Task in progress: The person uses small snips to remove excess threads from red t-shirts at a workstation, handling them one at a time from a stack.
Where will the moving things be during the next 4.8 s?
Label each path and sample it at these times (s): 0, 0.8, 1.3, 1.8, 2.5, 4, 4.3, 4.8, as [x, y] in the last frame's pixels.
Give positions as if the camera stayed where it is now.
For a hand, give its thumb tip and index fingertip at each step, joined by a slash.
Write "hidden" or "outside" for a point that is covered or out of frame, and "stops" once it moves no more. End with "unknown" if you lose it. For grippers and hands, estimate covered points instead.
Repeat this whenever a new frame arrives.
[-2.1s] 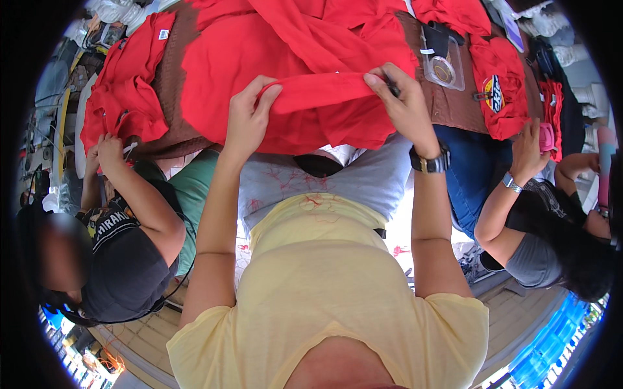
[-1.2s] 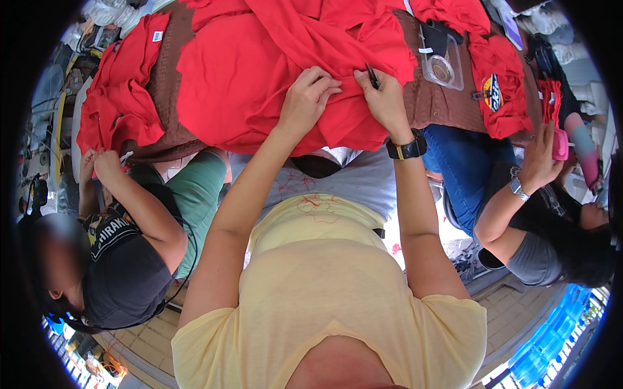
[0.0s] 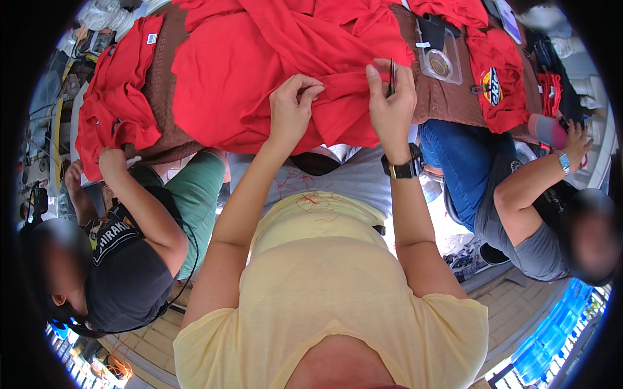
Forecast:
small black thread snips: [391, 78] [336, 107] [339, 100] [378, 78] [415, 92] [389, 95] [426, 92] [373, 116]
red t-shirt: [316, 60] [317, 58] [316, 58] [317, 53] [311, 62] [306, 63] [293, 50] [296, 66]
left hand: [320, 88]/[319, 83] [317, 88]/[320, 89] [322, 99]/[320, 101] [293, 70]/[290, 67] [251, 135]/[252, 131] [229, 61]/[221, 60] [177, 69]/[172, 71] [296, 108]/[301, 89]
right hand: [369, 69]/[372, 68] [340, 95]/[330, 121] [340, 94]/[331, 116] [357, 75]/[359, 77] [404, 88]/[407, 73] [375, 100]/[392, 85] [411, 93]/[416, 76] [352, 113]/[366, 98]

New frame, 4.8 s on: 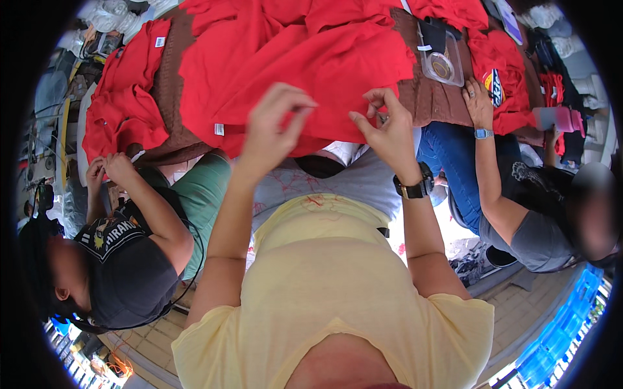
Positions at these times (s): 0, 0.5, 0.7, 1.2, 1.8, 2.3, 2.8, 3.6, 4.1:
small black thread snips: [378, 119] [368, 123] [366, 118] [359, 113] [347, 111] [359, 117] [362, 122] [343, 119] [364, 140]
left hand: [302, 112]/[307, 93] [333, 102]/[329, 98] [328, 101]/[326, 101] [329, 105]/[329, 108] [331, 111]/[330, 113] [327, 106]/[328, 101] [325, 112]/[325, 111] [328, 119]/[328, 118] [290, 144]/[290, 124]
right hand: [356, 116]/[370, 101] [353, 123]/[368, 107] [357, 120]/[369, 106] [358, 120]/[362, 115] [353, 119]/[355, 115] [353, 119]/[361, 115] [356, 125]/[362, 118] [349, 126]/[352, 123] [358, 145]/[359, 126]

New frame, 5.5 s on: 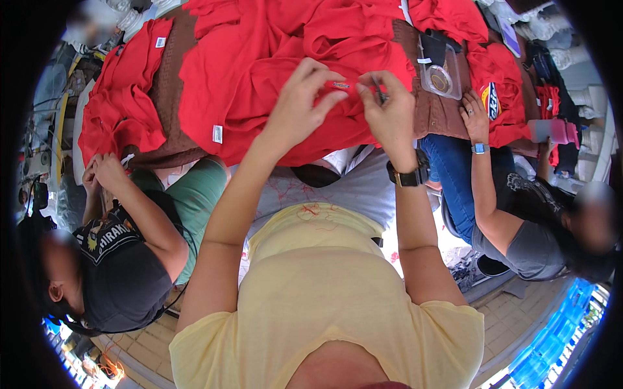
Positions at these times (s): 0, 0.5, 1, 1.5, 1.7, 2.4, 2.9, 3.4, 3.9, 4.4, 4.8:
small black thread snips: [379, 92] [380, 106] [378, 105] [339, 90] [339, 89] [392, 102] [375, 110] [346, 92] [357, 90] [402, 101] [407, 101]
left hand: [334, 93]/[336, 75] [337, 82]/[339, 74] [316, 76]/[316, 72] [322, 83]/[322, 82] [323, 83]/[323, 80] [328, 113]/[332, 106] [321, 89]/[321, 90] [312, 89]/[309, 87] [321, 137]/[323, 135] [309, 62]/[301, 48] [372, 93]/[370, 88]
right hand: [364, 87]/[369, 81] [362, 105]/[369, 92] [362, 99]/[370, 89] [342, 94]/[346, 91] [343, 95]/[347, 92] [368, 92]/[381, 86] [361, 107]/[369, 99] [347, 97]/[352, 93] [354, 88]/[360, 84] [387, 93]/[388, 92] [391, 96]/[387, 95]

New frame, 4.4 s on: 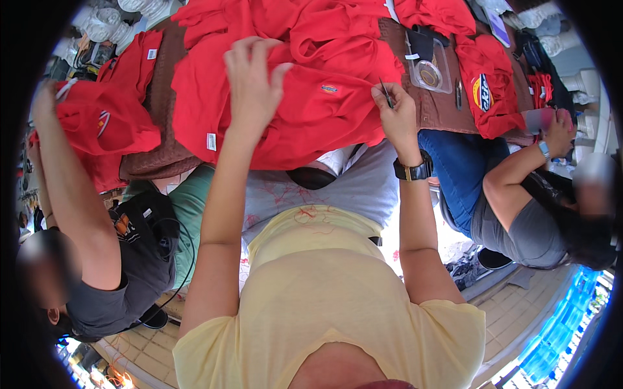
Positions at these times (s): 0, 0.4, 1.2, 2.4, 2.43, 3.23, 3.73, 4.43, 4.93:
small black thread snips: [387, 96] [393, 96] [384, 111] [353, 150] [353, 149] [372, 129] [358, 1] [427, 22] outside
red t-shirt: [297, 80] [297, 81] [287, 88] [265, 90] [264, 91] [266, 88] [250, 77] [295, 75] [227, 28]
left hand: [291, 66]/[282, 52] [356, 91]/[353, 86] [257, 82]/[244, 69] [163, 88]/[157, 81] [163, 88]/[157, 81] [232, 158]/[233, 142] [161, 73]/[155, 71] [297, 182]/[293, 159] [164, 40]/[154, 37]
right hand: [372, 90]/[374, 89] [376, 92]/[372, 92] [361, 106]/[365, 99] [330, 145]/[337, 128] [332, 144]/[339, 126] [339, 140]/[348, 130] outside [402, 12]/[403, 8] outside

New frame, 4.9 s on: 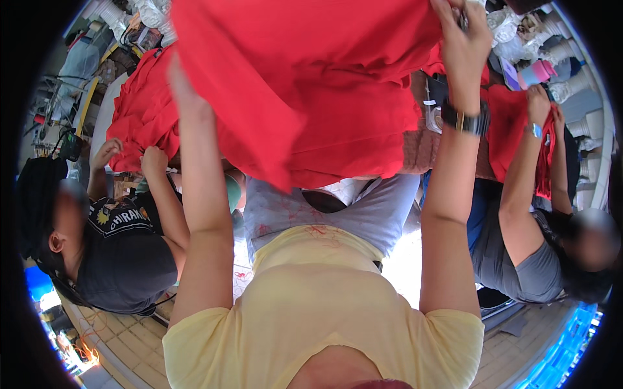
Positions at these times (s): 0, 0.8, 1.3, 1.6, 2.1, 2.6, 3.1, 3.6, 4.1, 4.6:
small black thread snips: [462, 19] hidden hidden hidden [538, 16] hidden hidden hidden [377, 120] hidden
red t-shirt: [297, 53] [376, 73] [321, 40] [313, 30] [324, 10] [326, 38] outside hidden hidden hidden
red t-shirt: [341, 32] [341, 32] [341, 32] [341, 32] [341, 32] [341, 32] [341, 32] [341, 32] [341, 32] [342, 53]
left hand: [236, 44]/[226, 38] [281, 74]/[278, 75] [134, 23]/[149, 14] unknown
right hand: [438, 9]/outside outside outside outside [525, 5]/[523, 11] unknown

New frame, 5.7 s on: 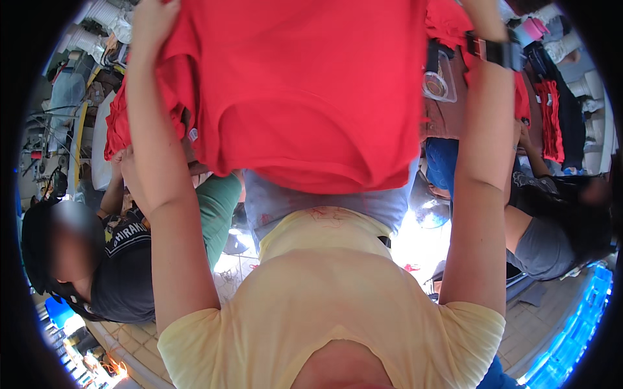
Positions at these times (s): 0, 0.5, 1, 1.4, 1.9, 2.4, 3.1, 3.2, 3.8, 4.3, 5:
small black thread snips: hidden [386, 129] [375, 96] [367, 102] [368, 107] [340, 117] [346, 126] [346, 125] [378, 107] [368, 113] [355, 121]
red t-shirt: [302, 68] [294, 84] [294, 79] [291, 82] stops
left hand: outside [332, 160]/[329, 143] [306, 100]/[305, 83] [333, 91]/[336, 98] [323, 91]/[334, 95] [330, 99]/[335, 102] [336, 103]/[341, 106] [332, 103]/[338, 103] [348, 110]/[336, 107] [340, 112]/[338, 112] [343, 138]/[338, 133]
right hand: outside [364, 123]/[377, 127] [356, 89]/[351, 93] [349, 95]/[347, 101] [355, 92]/[355, 90] [343, 108]/[334, 126] [346, 105]/[340, 124] [346, 109]/[343, 129] [356, 101]/[363, 109] [372, 104]/[362, 120] [354, 104]/[352, 128]

